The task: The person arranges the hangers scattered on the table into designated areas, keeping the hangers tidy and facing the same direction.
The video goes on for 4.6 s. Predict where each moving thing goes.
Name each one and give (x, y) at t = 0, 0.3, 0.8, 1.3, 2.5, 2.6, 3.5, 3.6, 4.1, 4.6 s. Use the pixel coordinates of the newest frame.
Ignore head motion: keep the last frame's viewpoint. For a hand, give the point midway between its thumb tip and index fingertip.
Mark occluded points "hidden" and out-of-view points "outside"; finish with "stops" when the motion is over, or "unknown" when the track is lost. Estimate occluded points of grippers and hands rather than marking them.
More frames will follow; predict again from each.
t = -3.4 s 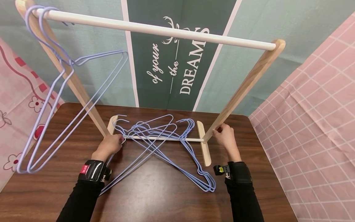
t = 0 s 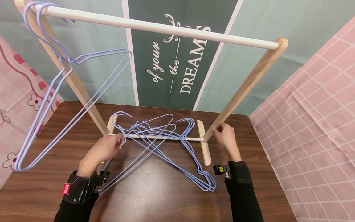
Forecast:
light blue wire hanger: (132, 147) (132, 147) (131, 146) (131, 145) (128, 144) (127, 143) (122, 133) (120, 131) (116, 122) (110, 116)
left hand: (122, 147) (122, 147) (121, 147) (121, 145) (117, 143) (116, 142) (109, 134) (106, 131) (102, 121) (96, 112)

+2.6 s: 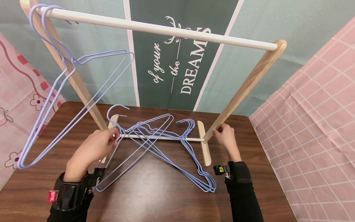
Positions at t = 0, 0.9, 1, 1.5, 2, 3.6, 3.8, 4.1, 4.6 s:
light blue wire hanger: (128, 143) (122, 133) (121, 131) (117, 122) (111, 115) (94, 91) (94, 89) (94, 87) (97, 95)
left hand: (117, 142) (110, 133) (107, 131) (103, 121) (97, 112) (72, 77) (71, 74) (74, 71) (80, 76)

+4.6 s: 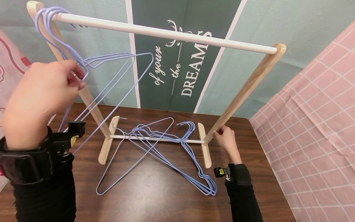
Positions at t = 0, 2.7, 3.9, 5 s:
light blue wire hanger: (99, 97) (96, 94) (88, 96) (88, 96)
left hand: (82, 79) (101, 90) (128, 124) (125, 140)

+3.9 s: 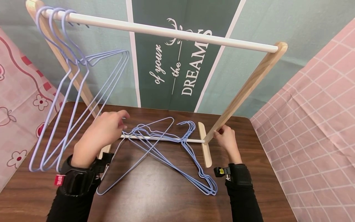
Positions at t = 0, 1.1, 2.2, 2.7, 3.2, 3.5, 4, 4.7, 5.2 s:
left hand: (129, 123) (125, 138) (120, 145) (121, 145) (122, 144) (122, 144) (123, 143) (123, 141) (124, 139)

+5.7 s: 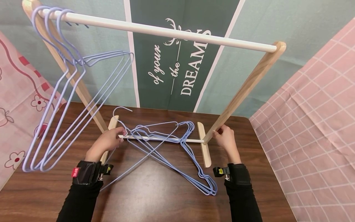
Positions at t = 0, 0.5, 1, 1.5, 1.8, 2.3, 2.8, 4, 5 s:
light blue wire hanger: (135, 148) (135, 147) (135, 145) (132, 142) (131, 140) (129, 136) (128, 130) (120, 114) (109, 97)
left hand: (125, 139) (126, 139) (126, 137) (124, 135) (123, 133) (121, 130) (119, 126) (106, 107) (87, 88)

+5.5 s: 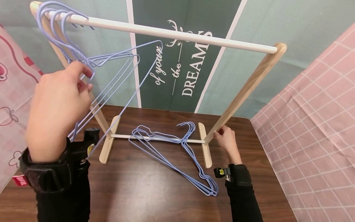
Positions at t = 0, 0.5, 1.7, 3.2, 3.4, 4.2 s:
light blue wire hanger: (108, 91) (108, 94) (101, 97) (99, 94) stops

